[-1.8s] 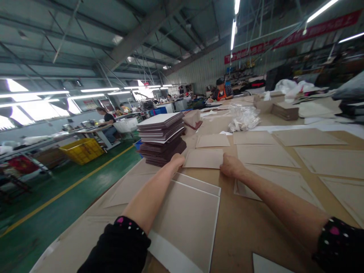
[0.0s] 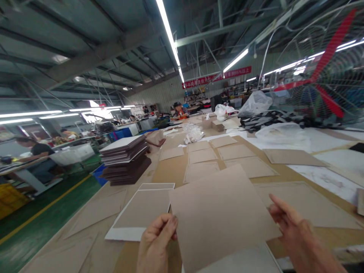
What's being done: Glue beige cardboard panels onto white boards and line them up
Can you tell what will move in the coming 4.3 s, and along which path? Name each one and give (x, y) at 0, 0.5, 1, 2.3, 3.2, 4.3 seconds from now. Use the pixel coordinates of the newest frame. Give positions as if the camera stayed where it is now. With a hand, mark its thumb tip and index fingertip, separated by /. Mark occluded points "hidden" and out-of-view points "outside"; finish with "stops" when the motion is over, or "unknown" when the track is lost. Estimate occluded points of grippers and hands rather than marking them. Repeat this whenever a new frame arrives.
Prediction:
beige cardboard panel: (221, 216) (229, 256) (232, 263) (223, 242) (223, 243) (231, 247)
white board: (245, 262) (245, 262) (245, 262) (245, 262) (245, 262) outside
left hand: (178, 218)/(177, 231) (185, 237)/(180, 244) (192, 238)/(188, 232) (190, 225)/(190, 220) (192, 225)/(190, 222) (212, 260)/(207, 236)
right hand: (289, 213)/(258, 203) (263, 234)/(257, 217) (262, 236)/(258, 225) (246, 218)/(243, 212) (247, 219)/(244, 215) (261, 224)/(247, 218)

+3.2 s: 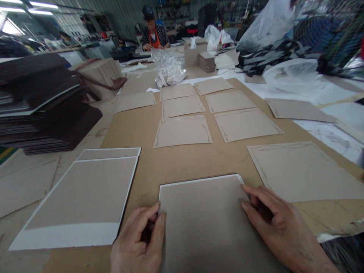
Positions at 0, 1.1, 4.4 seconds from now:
beige cardboard panel: (208, 227) (214, 222) (55, 233)
white board: (202, 179) outside hidden
left hand: (163, 215)/(162, 207) (192, 252)/(187, 226) (154, 127)/(153, 129)
right hand: (245, 201)/(239, 192) (258, 201)/(238, 191) (201, 135)/(205, 133)

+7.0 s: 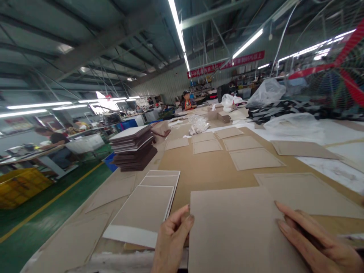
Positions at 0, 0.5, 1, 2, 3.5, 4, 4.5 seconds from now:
beige cardboard panel: (239, 231) (239, 246) (232, 225) (227, 226) (233, 226) (231, 226) (172, 224)
white board: (218, 191) (218, 191) (218, 191) (218, 191) (218, 237) (196, 255) outside
left hand: (193, 216)/(191, 207) (197, 228)/(199, 223) (196, 209)/(199, 209) (196, 212)/(197, 208) outside/(210, 222) (209, 258)/(214, 239) (117, 265)/(148, 235)
right hand: (283, 225)/(277, 209) (276, 229)/(271, 217) (261, 211)/(258, 203) (256, 209)/(252, 204) unknown

